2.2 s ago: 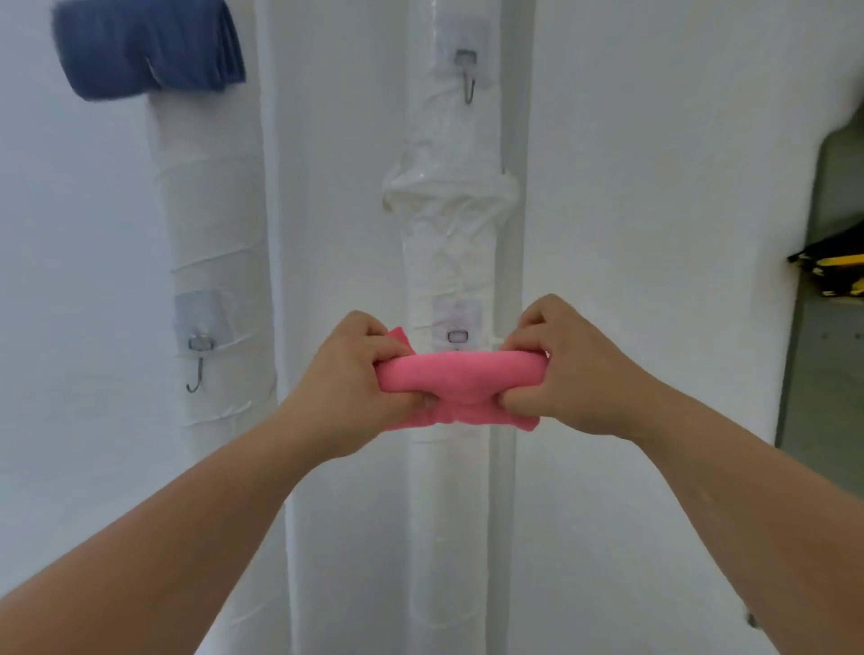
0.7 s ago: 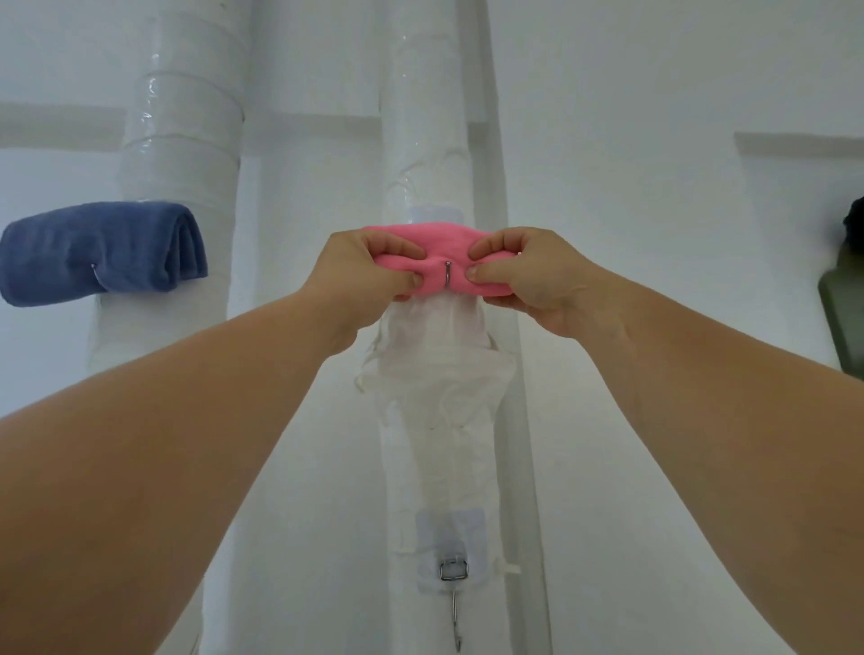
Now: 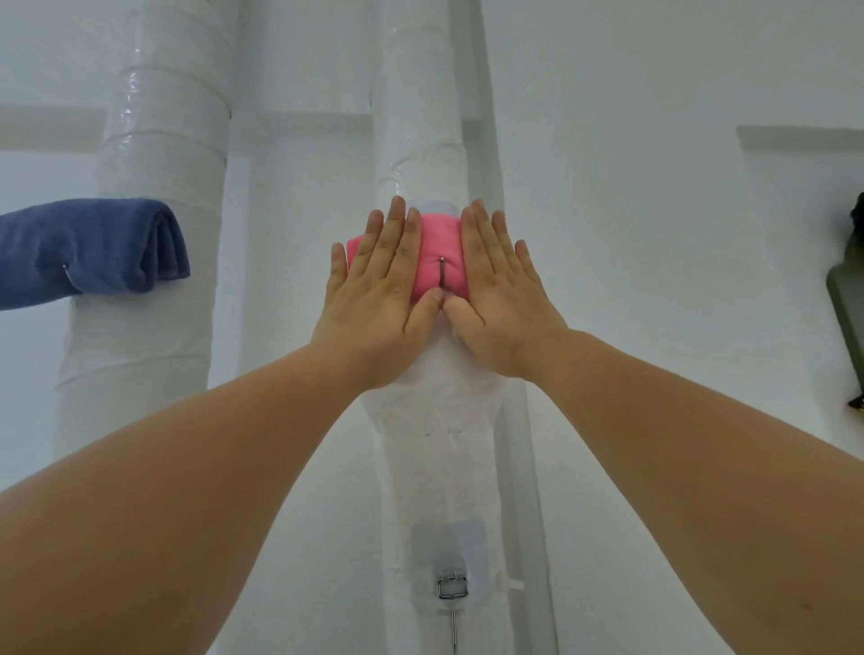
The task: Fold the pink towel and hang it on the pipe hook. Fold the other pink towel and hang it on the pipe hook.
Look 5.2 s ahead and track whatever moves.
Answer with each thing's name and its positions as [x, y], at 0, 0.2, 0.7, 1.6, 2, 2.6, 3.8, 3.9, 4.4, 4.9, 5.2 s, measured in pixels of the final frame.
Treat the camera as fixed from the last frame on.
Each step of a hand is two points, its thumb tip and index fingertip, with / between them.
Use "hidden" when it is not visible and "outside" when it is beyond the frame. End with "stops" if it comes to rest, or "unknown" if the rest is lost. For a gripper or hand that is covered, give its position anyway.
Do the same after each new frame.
left hand: [435, 285]/[407, 213] [436, 288]/[413, 213] [436, 287]/[418, 207] outside/[185, 518] outside unknown
right hand: [446, 289]/[468, 213] [441, 294]/[469, 214] [442, 289]/[475, 209] outside/[288, 499] outside unknown

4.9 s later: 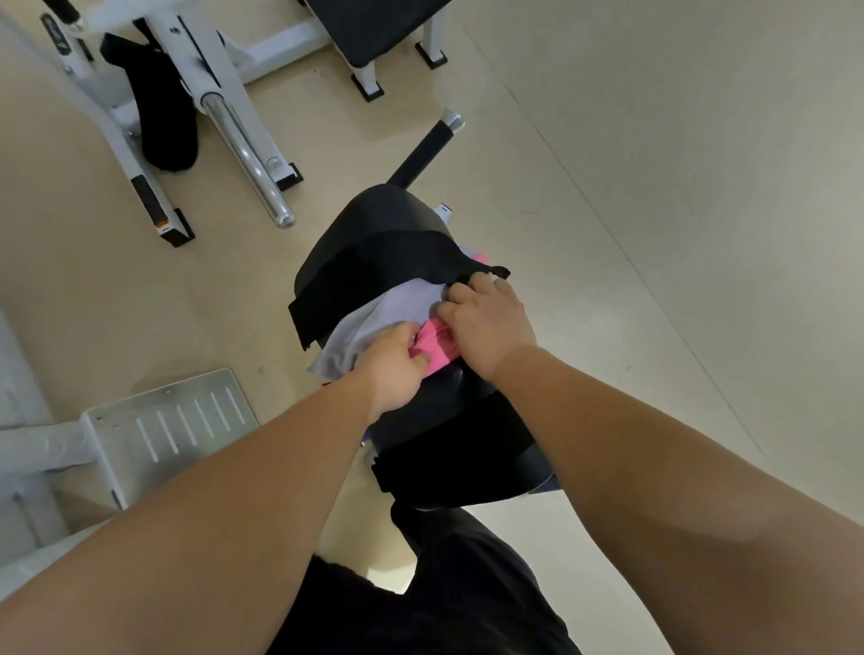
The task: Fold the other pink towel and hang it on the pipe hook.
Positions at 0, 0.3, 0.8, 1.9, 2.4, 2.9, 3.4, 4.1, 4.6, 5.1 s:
pink towel: [435, 346] [438, 359] [359, 426] outside hidden hidden hidden hidden hidden hidden
left hand: [421, 354]/[422, 329] [426, 357]/[422, 366] [337, 374]/[309, 399] outside outside outside unknown
right hand: [453, 322]/[436, 305] [467, 348]/[458, 334] [386, 355]/[406, 340] outside outside unknown

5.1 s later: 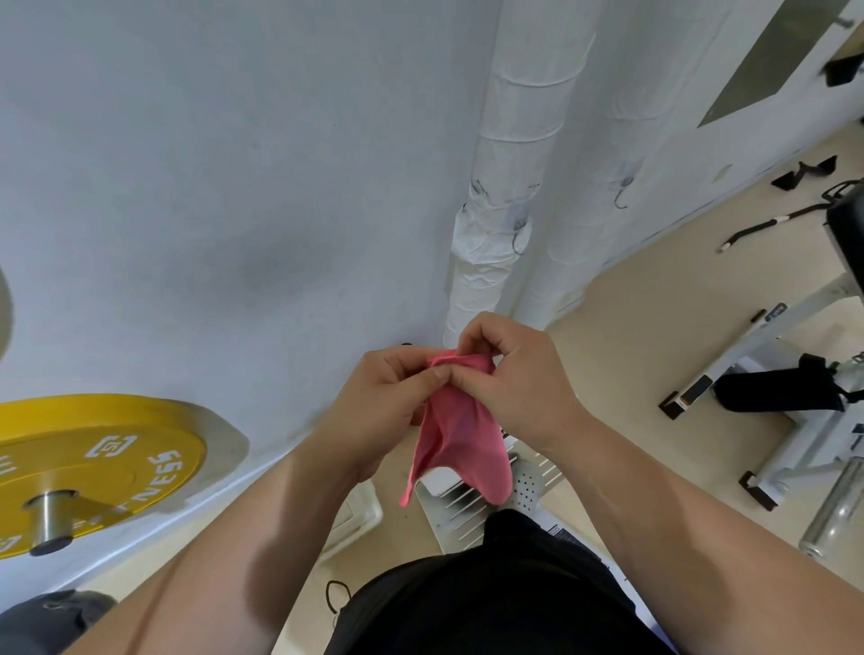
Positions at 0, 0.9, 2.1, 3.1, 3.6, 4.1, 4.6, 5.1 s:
pink towel: [459, 429] [414, 353] [437, 398] [410, 406] [432, 359] [467, 344] [452, 317] [404, 336]
left hand: [440, 369]/[466, 360] [305, 297]/[325, 303] [418, 340]/[429, 319] [387, 328]/[409, 333] [383, 296]/[400, 285] [416, 303]/[480, 314] [446, 252]/[490, 241] [326, 259]/[359, 223]
right hand: [440, 365]/[463, 362] [508, 336]/[520, 346] [436, 349]/[442, 344] [418, 368]/[433, 358] [482, 312]/[503, 310] [534, 292]/[512, 297] [485, 315]/[484, 299] [476, 369]/[448, 365]

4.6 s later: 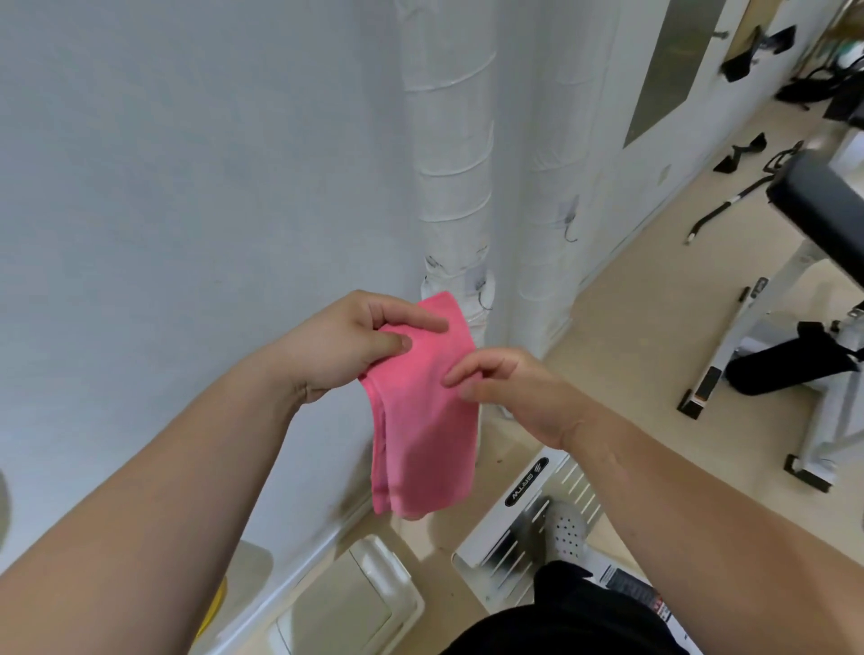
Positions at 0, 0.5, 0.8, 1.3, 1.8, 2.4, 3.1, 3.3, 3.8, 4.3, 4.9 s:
pink towel: [424, 408] [390, 429] [379, 435] [425, 450] [413, 439] [418, 461] [436, 400] [463, 333] [561, 217] [545, 78] outside
left hand: [404, 347]/[442, 329] [298, 375]/[322, 336] [277, 413]/[286, 368] [357, 449]/[379, 414] [426, 456]/[424, 409] [369, 464]/[364, 410] [424, 453]/[413, 364] [444, 370]/[438, 304] [552, 213]/[552, 191] [548, 104]/[560, 54] outside
right hand: [456, 396]/[450, 383] [467, 443]/[437, 447] [492, 460]/[477, 453] [474, 408]/[451, 413] [418, 411]/[410, 397] [450, 407]/[442, 364] [459, 444]/[439, 350] [496, 382]/[472, 287] [600, 211]/[599, 185] [587, 68]/[596, 52] outside

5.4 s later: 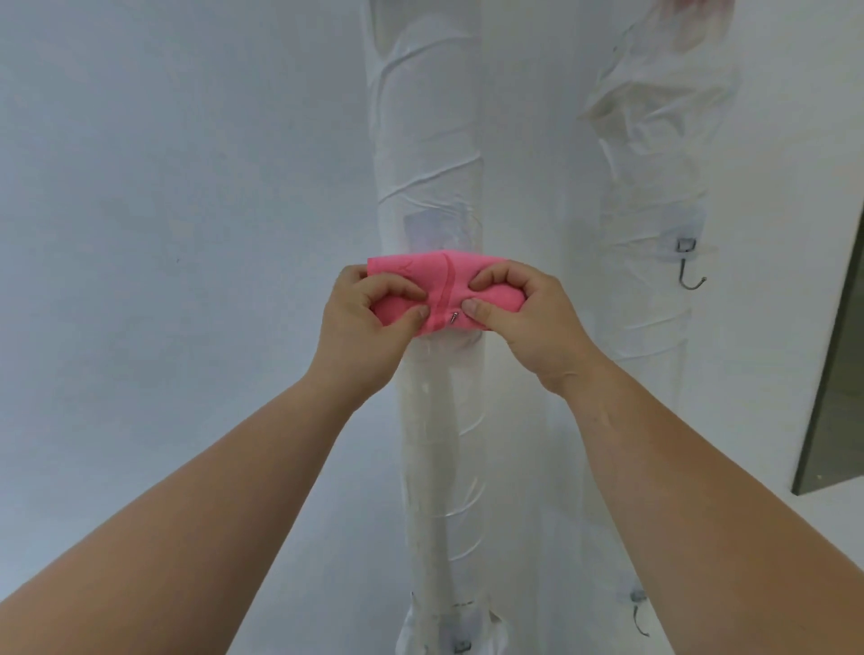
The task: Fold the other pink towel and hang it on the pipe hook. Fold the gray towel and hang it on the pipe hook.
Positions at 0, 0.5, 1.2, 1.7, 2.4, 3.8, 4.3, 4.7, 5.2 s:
left hand: [423, 310]/[425, 297] [440, 317]/[424, 250] [453, 337]/[425, 257] [425, 371]/[386, 264] outside unknown
right hand: [463, 305]/[474, 291] [470, 283]/[471, 227] [470, 285]/[480, 228] [476, 298]/[513, 227] outside unknown

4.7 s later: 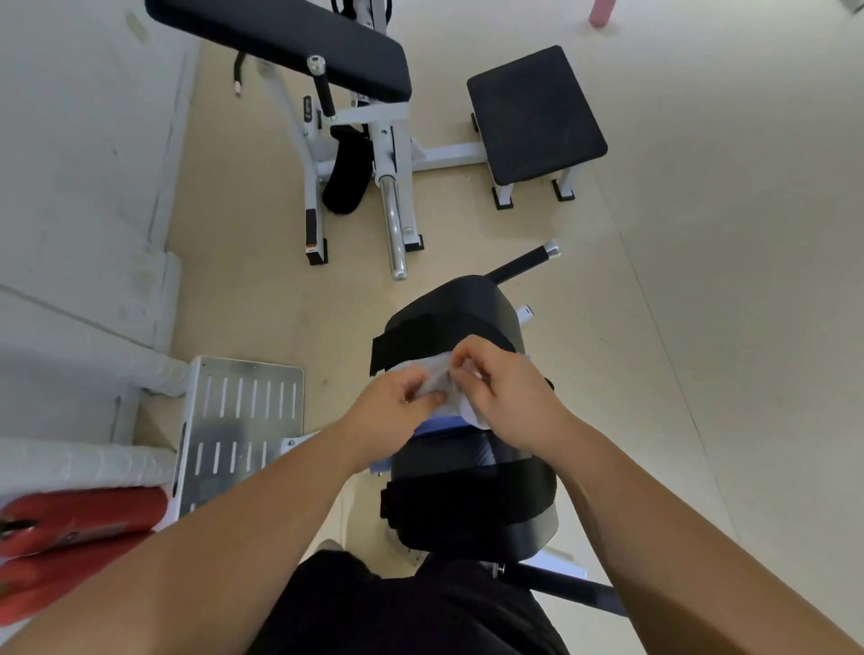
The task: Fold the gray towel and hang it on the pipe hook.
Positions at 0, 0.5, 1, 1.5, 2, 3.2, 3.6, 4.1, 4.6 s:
gray towel: [439, 382] [422, 402] [382, 398] [274, 417] [173, 502] [68, 610] outside outside outside
left hand: [442, 388]/[448, 396] [375, 401]/[364, 412] [298, 397]/[307, 397] [156, 437]/[148, 461] [102, 496]/[112, 497] [23, 550]/[43, 512] outside outside outside
right hand: [454, 367]/[451, 368] [468, 316]/[461, 324] [466, 310]/[457, 317] [387, 264]/[375, 271] [265, 423]/[248, 411] [73, 501]/[9, 519] outside outside outside

